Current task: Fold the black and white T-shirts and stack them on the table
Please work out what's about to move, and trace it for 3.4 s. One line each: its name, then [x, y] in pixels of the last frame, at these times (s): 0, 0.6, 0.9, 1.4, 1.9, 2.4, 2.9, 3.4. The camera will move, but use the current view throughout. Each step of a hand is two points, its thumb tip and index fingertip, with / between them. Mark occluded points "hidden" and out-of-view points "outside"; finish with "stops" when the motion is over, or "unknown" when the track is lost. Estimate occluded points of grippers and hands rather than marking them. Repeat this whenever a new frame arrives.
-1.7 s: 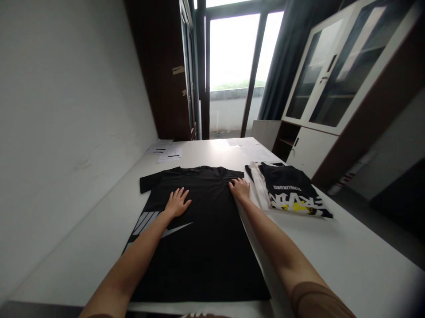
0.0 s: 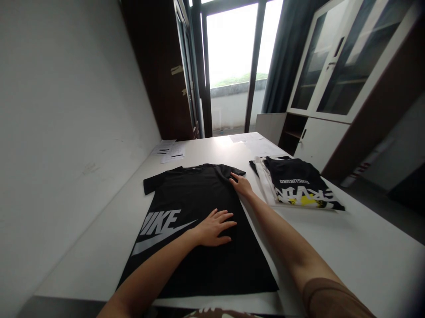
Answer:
left hand: [231, 242]/[239, 225] [233, 243]/[240, 228] [231, 243]/[239, 228] [232, 244]/[239, 228] [231, 242]/[238, 227] [210, 201]/[207, 191] [211, 195]/[205, 186] unknown

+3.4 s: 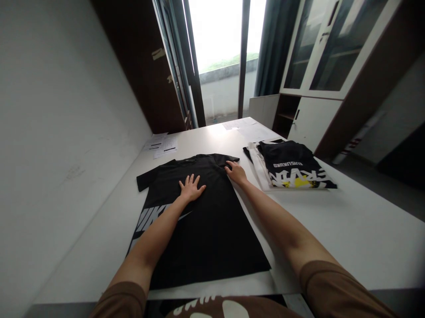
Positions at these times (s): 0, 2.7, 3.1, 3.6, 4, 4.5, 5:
black Nike T-shirt: [196, 212] [167, 214] [169, 213] stops

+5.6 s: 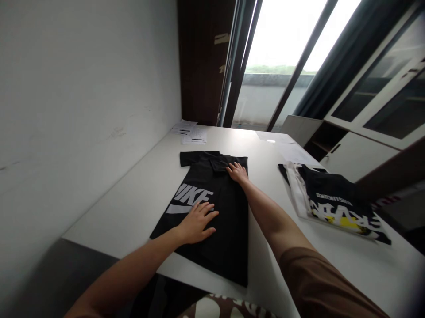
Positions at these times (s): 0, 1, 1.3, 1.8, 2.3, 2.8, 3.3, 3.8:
right hand: [228, 169]/[230, 165] [220, 176]/[221, 169] [222, 174]/[222, 168] [225, 178]/[223, 174] [219, 181]/[222, 174] [220, 182]/[222, 174] [223, 180]/[223, 175] [221, 181]/[224, 171]

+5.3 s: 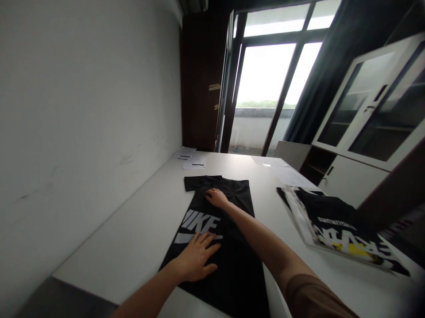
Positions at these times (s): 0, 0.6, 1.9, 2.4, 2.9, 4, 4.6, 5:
black Nike T-shirt: [218, 234] [214, 224] [231, 238] [233, 238] [233, 234] [228, 237] [226, 233] [231, 219]
left hand: [215, 268]/[221, 245] [175, 252]/[175, 234] [218, 275]/[224, 276] [229, 297]/[233, 294] [233, 291]/[232, 287] [215, 226]/[218, 224] [202, 222]/[212, 220] [215, 235]/[220, 223]
right hand: [207, 197]/[206, 194] [184, 186]/[191, 183] [241, 179]/[239, 178] [248, 193]/[246, 189] [258, 222]/[253, 222] [259, 239]/[249, 231] [247, 266]/[230, 256] [253, 233]/[250, 239]

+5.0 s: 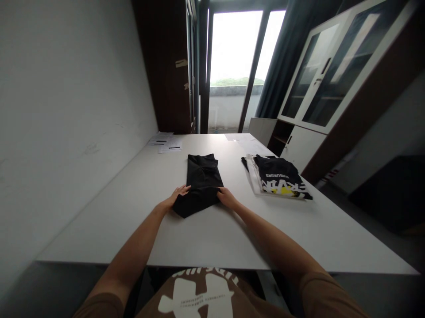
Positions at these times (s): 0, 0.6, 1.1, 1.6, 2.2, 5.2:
black Nike T-shirt: [200, 185] [202, 180] [201, 184] [202, 184] [202, 186] [201, 194]
left hand: [188, 200]/[192, 191] [183, 182]/[193, 185] [184, 182]/[195, 188] [194, 192]/[196, 192] [186, 188]/[193, 193] [183, 181]/[192, 186]

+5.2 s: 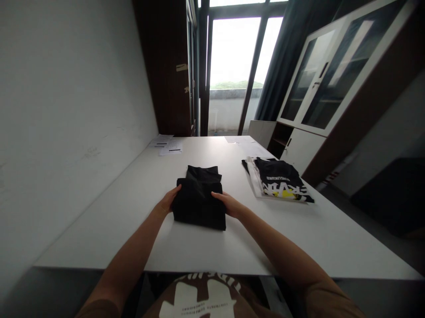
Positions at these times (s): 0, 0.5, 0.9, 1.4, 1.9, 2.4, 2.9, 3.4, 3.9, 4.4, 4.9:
black Nike T-shirt: [201, 198] [198, 203] [201, 219] [205, 208] [205, 201] [207, 199] [208, 197] [205, 197] [204, 197] [204, 197] [206, 193]
left hand: [183, 184]/[192, 189] [174, 201]/[179, 204] [173, 224]/[181, 230] [186, 177]/[196, 182] unknown
right hand: [210, 192]/[207, 196] [216, 210]/[210, 215] [221, 229]/[223, 246] [221, 183]/[216, 187] [217, 176]/[216, 179] [218, 174]/[218, 177] [219, 172]/[219, 173] [213, 188]/[212, 180] [211, 205]/[213, 192] [212, 204]/[214, 191] [212, 190]/[214, 182]

